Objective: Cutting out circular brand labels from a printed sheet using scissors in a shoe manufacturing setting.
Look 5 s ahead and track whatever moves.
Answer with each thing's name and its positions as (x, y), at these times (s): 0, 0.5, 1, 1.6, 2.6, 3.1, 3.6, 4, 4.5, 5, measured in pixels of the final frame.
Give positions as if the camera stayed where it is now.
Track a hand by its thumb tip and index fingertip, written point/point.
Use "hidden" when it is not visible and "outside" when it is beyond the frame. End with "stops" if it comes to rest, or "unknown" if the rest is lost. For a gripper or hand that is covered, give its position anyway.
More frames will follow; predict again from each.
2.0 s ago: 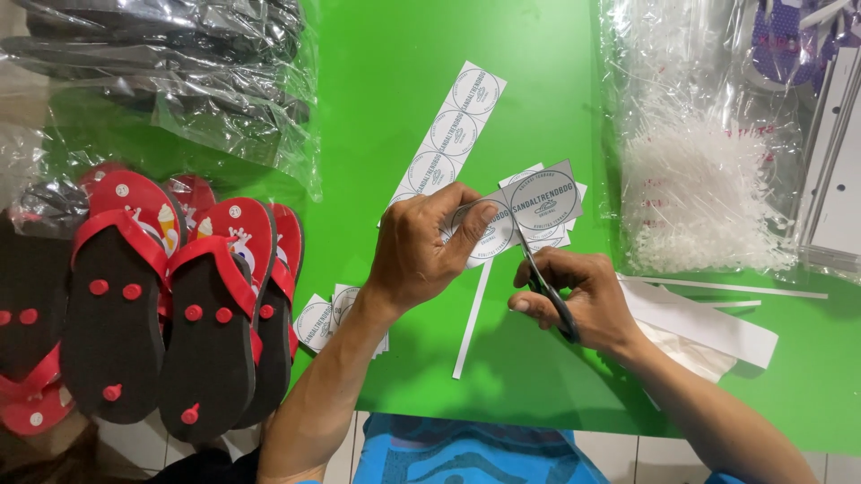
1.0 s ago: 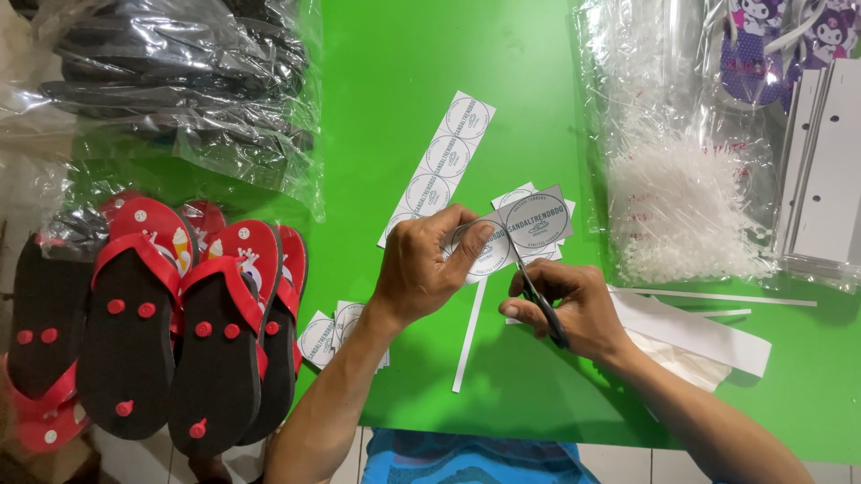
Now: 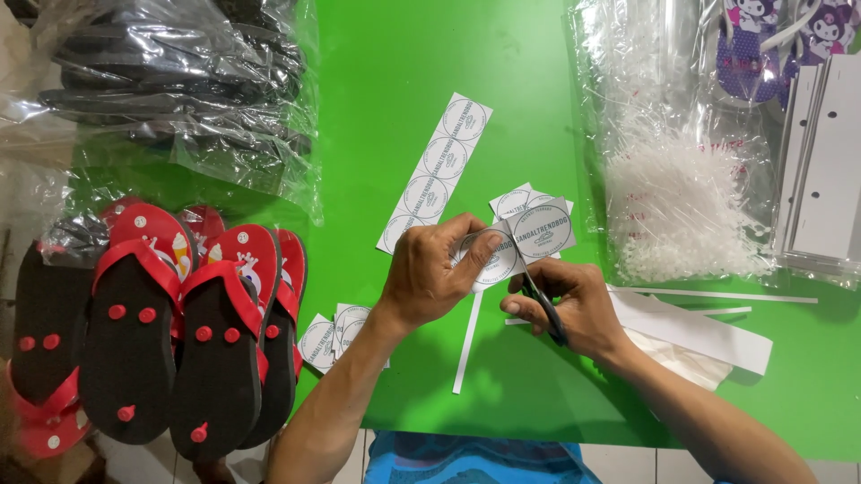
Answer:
black-handled scissors: (530, 285) (531, 285) (531, 284) (531, 280) (635, 222) (606, 228) (543, 276) (548, 267) stops
printed label strip: (487, 250) (488, 250) (487, 249) (470, 256) (510, 227) (490, 193) (492, 196) (508, 207) stops
left hand: (495, 235)/(487, 258) (496, 236)/(489, 259) (496, 238)/(488, 260) (493, 231)/(486, 253) (464, 215)/(450, 180) (467, 208)/(474, 222) (467, 212)/(476, 228) (481, 221)/(488, 239) stops
right hand: (501, 305)/(513, 292) (504, 303)/(513, 291) (501, 303)/(513, 294) (502, 297)/(516, 295) (582, 231)/(602, 214) (563, 237)/(570, 212) (513, 291)/(519, 264) (520, 287)/(524, 261) stops

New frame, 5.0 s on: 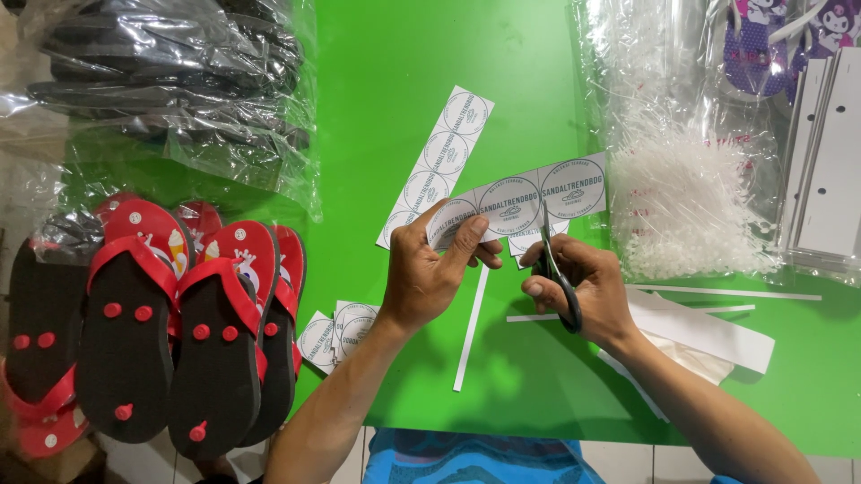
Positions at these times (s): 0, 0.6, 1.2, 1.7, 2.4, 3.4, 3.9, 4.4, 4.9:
black-handled scissors: (552, 265) (553, 262) (554, 262) (557, 261) (560, 258) (561, 257) (564, 256) (562, 253) (582, 236)
printed label strip: (511, 204) (511, 204) (513, 204) (519, 211) (525, 214) (525, 218) (528, 219) (503, 225) (506, 226)
left hand: (485, 221)/(493, 239) (483, 219)/(491, 240) (486, 221)/(494, 242) (490, 223)/(498, 246) (498, 228)/(503, 247) (502, 232)/(506, 250) stops
right hand: (522, 283)/(526, 262) (521, 279)/(527, 263) (519, 278)/(528, 266) (521, 275)/(530, 265) (525, 272)/(534, 266) (526, 269)/(537, 261) (527, 268)/(536, 260) (525, 264)/(535, 260) (532, 252)/(548, 225)

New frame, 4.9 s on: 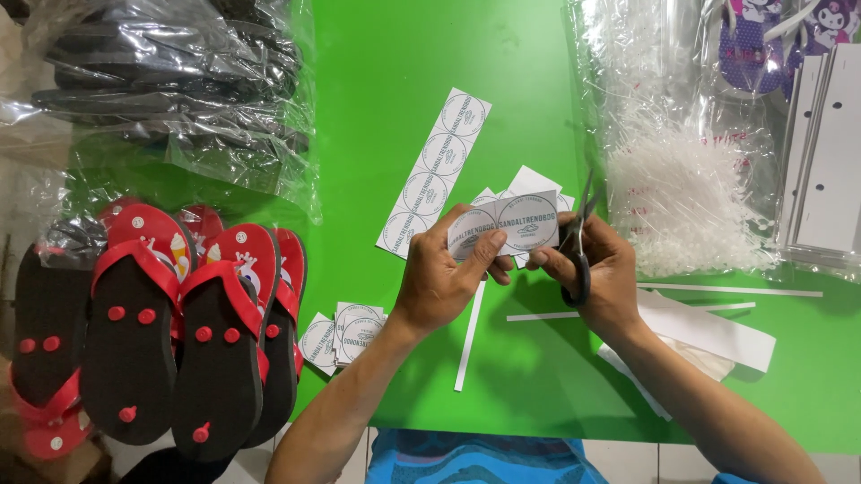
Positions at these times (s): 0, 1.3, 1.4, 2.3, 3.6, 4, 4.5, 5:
black-handled scissors: (580, 235) (534, 277) (533, 277) (533, 273) (532, 270) stops
printed label strip: (503, 226) (515, 211) (514, 211) (516, 211) (514, 210) (520, 214) stops
right hand: (530, 251)/(546, 224) (506, 305)/(511, 279) (508, 304)/(513, 278) (506, 301)/(511, 278) (503, 293)/(514, 280) stops

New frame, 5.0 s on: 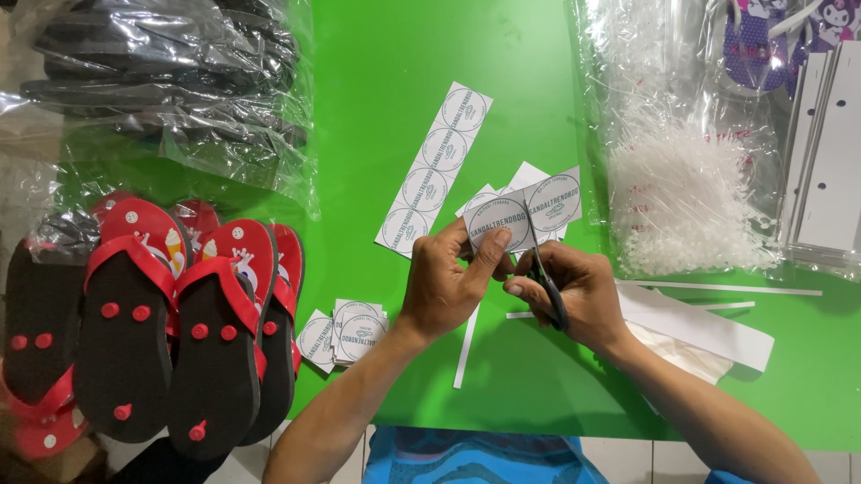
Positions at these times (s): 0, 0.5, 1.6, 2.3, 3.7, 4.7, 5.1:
black-handled scissors: (540, 265) (542, 265) (545, 266) (544, 264) (632, 201) (581, 221) (624, 206)
printed label strip: (519, 215) (520, 219) (507, 229) (507, 227) (565, 193) (536, 230) hidden
cut square brand label: (529, 177) (529, 177) (529, 177) (529, 177) (529, 177) (529, 177) (559, 189)
cut square brand label: hidden hidden (560, 207) (496, 196) (507, 211) (499, 224) hidden
left hand: (507, 230)/(505, 257) (509, 234)/(503, 260) (512, 237)/(507, 265) (509, 235)/(504, 265) (487, 216)/(495, 199) (482, 211)/(482, 191) (553, 209)/(531, 169)
right hand: (508, 286)/(519, 276) (512, 286)/(522, 276) (513, 282)/(524, 274) (513, 279)/(523, 275) (582, 209)/(601, 187) (542, 223)/(560, 201) (578, 205)/(600, 186)

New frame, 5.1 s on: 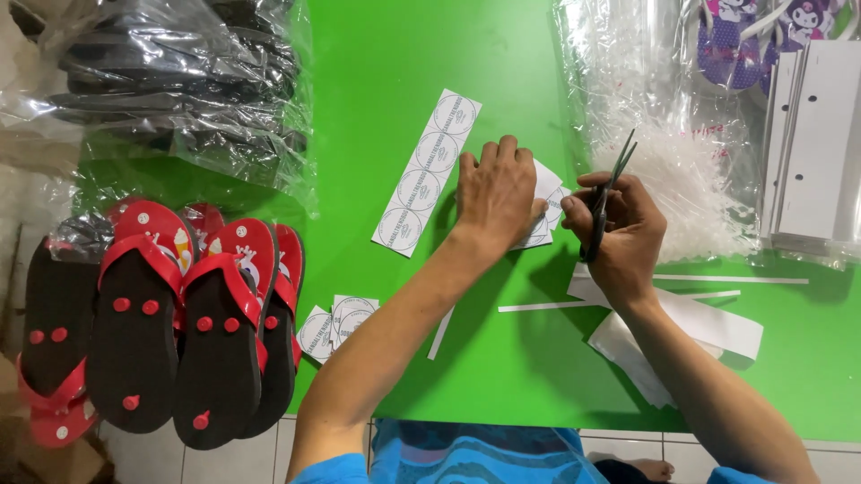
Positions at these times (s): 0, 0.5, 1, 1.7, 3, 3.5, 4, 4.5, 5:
black-handled scissors: (604, 196) (607, 196) (605, 196) (565, 228) (598, 216) (618, 215) (607, 210) (599, 213) (594, 205)
printed label strip: (426, 173) (426, 173) (426, 173) (426, 173) (426, 173) (426, 173) (428, 166) (430, 167) (444, 168)
cut square brand label: (542, 181) (547, 178) (546, 197) (491, 216) (491, 225) stops
thin white paper offcut: (445, 323) (445, 323) (445, 323) (445, 323) (564, 312) stops
thin white paper offcut: (587, 304) (587, 304) (587, 304) (587, 304) (669, 296) (712, 286) stops
left hand: (542, 206)/(520, 168) (536, 186)/(531, 176) (543, 202)/(550, 180) (474, 219)/(477, 224) (458, 353)/(509, 335) (557, 316)/(587, 309) (442, 187)/(409, 155) (430, 183)/(414, 156) (441, 185)/(443, 166)
right hand: (561, 196)/(581, 178) (562, 197)/(583, 176) (553, 204)/(582, 177) (538, 216)/(550, 195) (560, 214)/(581, 194) (571, 207)/(599, 181) (562, 209)/(587, 182) (556, 214)/(579, 187) (546, 216)/(570, 183)

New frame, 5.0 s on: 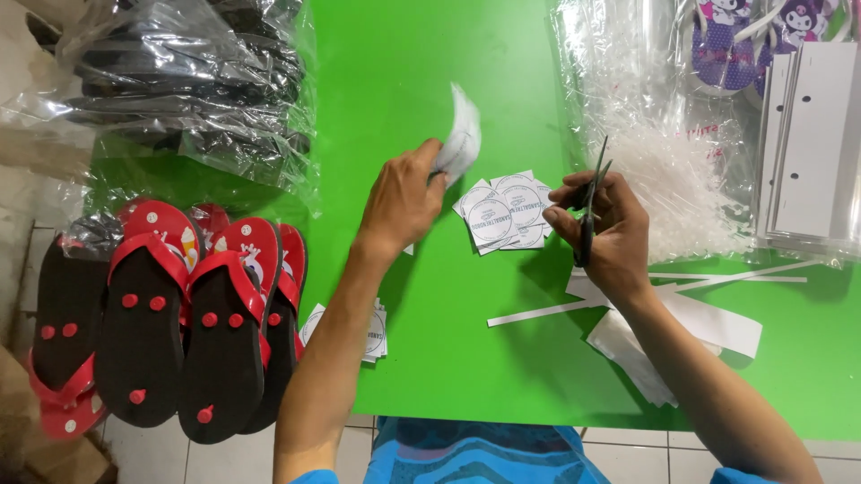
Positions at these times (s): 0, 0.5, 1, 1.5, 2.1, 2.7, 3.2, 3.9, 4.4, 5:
black-handled scissors: (591, 202) (597, 195) (584, 214) (519, 273) stops
printed label strip: (444, 167) (475, 219) (471, 213) (442, 203) (472, 212) stops
left hand: (441, 183)/(443, 165) (478, 218)/(475, 221) (474, 206)/(469, 217) (448, 188)/(443, 206) (474, 203)/(465, 219) stops
right hand: (543, 212)/(567, 180) (548, 216)/(567, 190) (536, 226)/(553, 200) (489, 298)/(493, 268) (493, 294)/(499, 275) (496, 296)/(498, 271) (496, 297)/(500, 274) (496, 296)/(500, 276) stops

